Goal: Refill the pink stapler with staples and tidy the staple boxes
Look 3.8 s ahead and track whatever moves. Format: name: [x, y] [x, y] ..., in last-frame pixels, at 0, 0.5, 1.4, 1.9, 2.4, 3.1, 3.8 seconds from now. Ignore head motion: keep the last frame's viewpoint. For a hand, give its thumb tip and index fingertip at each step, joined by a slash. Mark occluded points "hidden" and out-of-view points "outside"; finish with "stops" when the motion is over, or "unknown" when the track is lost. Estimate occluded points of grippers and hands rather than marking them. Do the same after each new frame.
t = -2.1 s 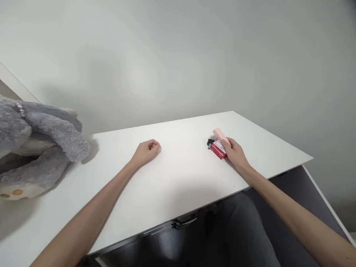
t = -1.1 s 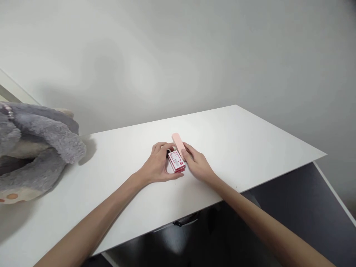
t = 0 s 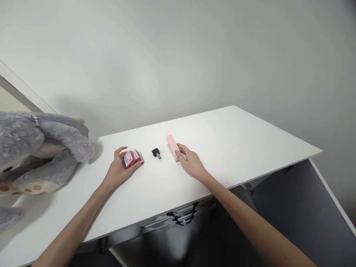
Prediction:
pink stapler: [173, 147] [173, 146] [173, 146] [174, 146] [173, 150] [175, 156] [176, 156]
red and white staple box: [134, 157] [128, 164] [122, 167] stops
red and white staple box: [128, 159] [120, 168] [113, 174] stops
black-headed keys: [156, 153] [156, 153] [158, 155] [137, 154] [129, 152] stops
left hand: [141, 162]/[128, 148] [132, 172]/[121, 156] [161, 165]/[165, 151] [144, 160]/[143, 151] [165, 155]/[164, 143] [172, 159]/[166, 164] [174, 165]/[174, 160]
right hand: [177, 151]/[174, 145] [178, 152]/[175, 145] [178, 151]/[175, 146] [175, 155]/[174, 146] [181, 156]/[176, 150] [172, 159]/[175, 155] [177, 154]/[176, 152]

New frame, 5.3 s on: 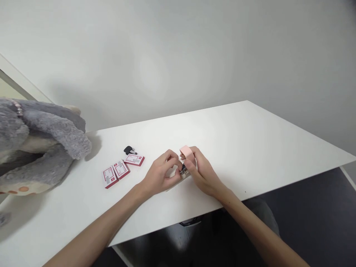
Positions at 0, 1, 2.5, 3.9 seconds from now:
pink stapler: [185, 161] [182, 166] [158, 140] [137, 140]
strip of metal staples: hidden [167, 157] hidden [175, 147]
left hand: [177, 170]/[181, 171] [167, 157]/[165, 156] [176, 170]/[163, 173] [161, 148]/[167, 147]
right hand: [185, 160]/[182, 157] [183, 163]/[182, 158] [155, 142]/[154, 130] [173, 149]/[173, 147]

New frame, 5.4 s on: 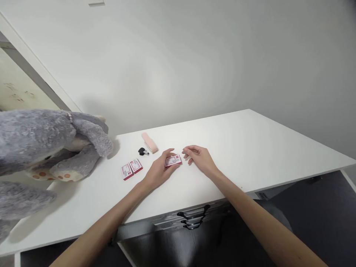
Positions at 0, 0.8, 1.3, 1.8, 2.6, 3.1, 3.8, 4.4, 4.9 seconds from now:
red and white staple box: [173, 160] [173, 150] [173, 149] [177, 152] [179, 158] [179, 159] [177, 158] [137, 168] [117, 182]
left hand: [179, 166]/[175, 151] [181, 155]/[171, 147] [180, 151]/[177, 150] [178, 149]/[179, 159] [183, 155]/[184, 164] [183, 156]/[181, 166] [181, 154]/[182, 159] [139, 164]/[136, 161] [114, 177]/[106, 174]
right hand: [184, 149]/[183, 151] [182, 149]/[181, 153] [186, 146]/[184, 151] [182, 149]/[182, 153] [184, 150]/[182, 149] [186, 147]/[181, 150] [186, 148]/[181, 144] [189, 152]/[187, 149] [192, 157]/[188, 154]

